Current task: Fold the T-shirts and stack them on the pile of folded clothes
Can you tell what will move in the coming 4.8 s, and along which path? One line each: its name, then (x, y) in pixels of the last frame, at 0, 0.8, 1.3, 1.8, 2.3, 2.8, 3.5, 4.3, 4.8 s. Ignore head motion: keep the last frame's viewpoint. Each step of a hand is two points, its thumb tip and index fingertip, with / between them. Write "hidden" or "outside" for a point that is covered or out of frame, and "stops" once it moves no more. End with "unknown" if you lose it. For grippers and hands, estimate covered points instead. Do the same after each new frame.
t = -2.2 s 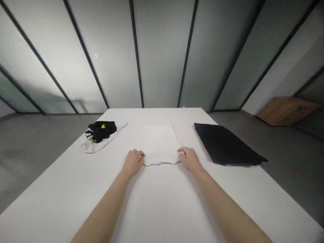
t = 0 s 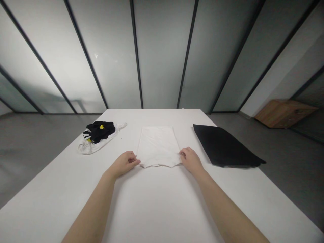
folded white T-shirt: (158, 146) (159, 160) (158, 161) (158, 162) (159, 162) (158, 162) (159, 173) (160, 179) (159, 184)
left hand: (141, 161)/(137, 165) (156, 168)/(148, 176) (152, 164)/(150, 153) (142, 156)/(142, 149) (139, 158)/(141, 152) (151, 162)/(153, 153) (158, 170)/(152, 170) (152, 162)/(149, 152) (156, 168)/(158, 159)
right hand: (183, 155)/(179, 155) (163, 163)/(169, 173) (160, 165)/(160, 155) (173, 157)/(173, 149) (178, 156)/(175, 151) (168, 161)/(164, 154) (166, 166)/(166, 166) (165, 160)/(166, 151) (161, 164)/(158, 162)

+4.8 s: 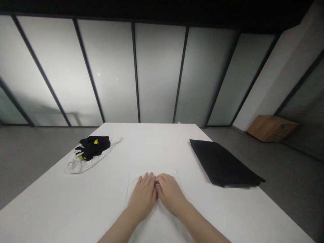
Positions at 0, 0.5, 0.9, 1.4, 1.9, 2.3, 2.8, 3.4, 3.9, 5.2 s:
folded white T-shirt: (157, 211) (156, 214) (157, 217) (157, 221) (159, 224) (159, 223) (160, 221) (159, 217) (159, 208) (156, 172)
left hand: (153, 189)/(156, 179) (150, 181)/(149, 170) (136, 175)/(132, 165) (145, 177)/(142, 168) (132, 173)/(131, 173) (132, 172)/(133, 174) (136, 168)/(132, 166) (135, 170)/(132, 161) (139, 184)/(139, 181) (132, 174)/(133, 172)
right hand: (158, 185)/(155, 182) (155, 182)/(156, 171) (169, 175)/(169, 165) (160, 180)/(159, 169) (170, 172)/(175, 169) (174, 171)/(175, 171) (174, 166)/(175, 159) (172, 170)/(170, 169) (175, 182)/(171, 178) (178, 169)/(175, 166)

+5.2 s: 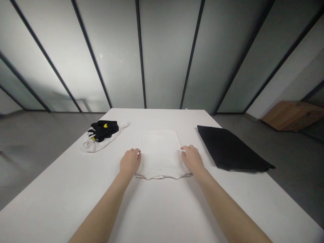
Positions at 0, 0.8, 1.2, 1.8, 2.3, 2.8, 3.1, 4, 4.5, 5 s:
folded white T-shirt: (161, 154) (159, 156) (157, 186) (157, 185) (161, 177) (158, 181) (158, 180) (149, 170) (168, 140) (229, 145)
left hand: (140, 154)/(141, 153) (169, 185)/(160, 165) (157, 164)/(155, 169) (138, 154)/(133, 152) (139, 158)/(137, 153) (133, 156)/(131, 150) (134, 153)/(136, 147) (127, 145)/(130, 145) (120, 143)/(128, 142) (122, 144)/(129, 143)
right hand: (183, 152)/(181, 150) (173, 158)/(177, 148) (170, 173)/(165, 154) (174, 166)/(176, 161) (182, 153)/(184, 151) (181, 162)/(183, 162) (179, 162)/(177, 161) (166, 155)/(162, 156) (184, 125)/(177, 124) (243, 155)/(239, 146)

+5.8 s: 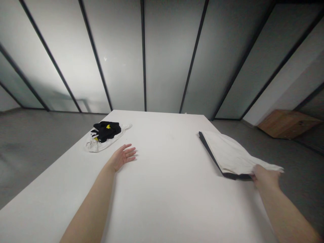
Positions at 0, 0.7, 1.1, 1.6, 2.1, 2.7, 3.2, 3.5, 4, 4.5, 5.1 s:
folded white T-shirt: (234, 156) (229, 153) (226, 154) stops
black T-shirt with yellow and white print: (107, 130) (107, 130) (107, 130) (107, 130) (106, 130) (125, 141) (156, 160) (164, 161) (162, 163) (156, 168) (154, 167)
left hand: (127, 146)/(131, 145) (128, 145)/(130, 145) (128, 144)/(130, 144) (124, 145)/(124, 144) (107, 143)/(106, 137) (142, 163)/(145, 157) (127, 163)/(131, 154) (131, 156)/(133, 156) (125, 152)/(122, 148) (160, 159)/(158, 167) (165, 173)/(163, 174)
right hand: (252, 161)/(270, 161) (208, 157)/(210, 150) (208, 160)/(206, 152) (150, 167)/(145, 161) (112, 177)/(105, 172) unknown

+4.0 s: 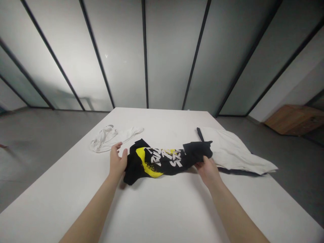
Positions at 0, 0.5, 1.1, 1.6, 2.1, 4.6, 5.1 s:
black T-shirt with yellow and white print: (165, 160) (159, 165) (157, 164) (152, 166) (160, 158) (171, 187) (168, 193)
left hand: (128, 149)/(125, 145) (162, 156)/(161, 164) (168, 170)/(166, 171) (166, 167)/(160, 169) (138, 145)/(136, 149) (135, 159)/(138, 163) (153, 175)/(154, 161)

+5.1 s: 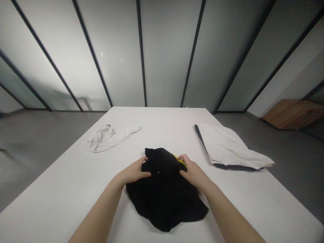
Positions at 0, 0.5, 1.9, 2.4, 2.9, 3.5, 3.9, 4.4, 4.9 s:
black T-shirt with yellow and white print: (165, 190) (168, 177) (158, 152) (158, 149) (157, 150) (158, 161) (159, 162) (163, 172) (161, 170)
left hand: (149, 173)/(151, 159) (134, 148)/(133, 144) (146, 158)/(147, 156) (128, 144)/(129, 142) (138, 155)/(138, 144) (85, 148)/(108, 145) (145, 159)/(144, 152) (141, 153)/(141, 158) (123, 145)/(122, 140)
right hand: (180, 170)/(177, 161) (198, 149)/(196, 143) (182, 169)/(186, 172) (194, 149)/(195, 152) (187, 159)/(184, 153) (200, 147)/(199, 151) (176, 170)/(172, 161) (182, 167)/(187, 175) (173, 170)/(171, 160)

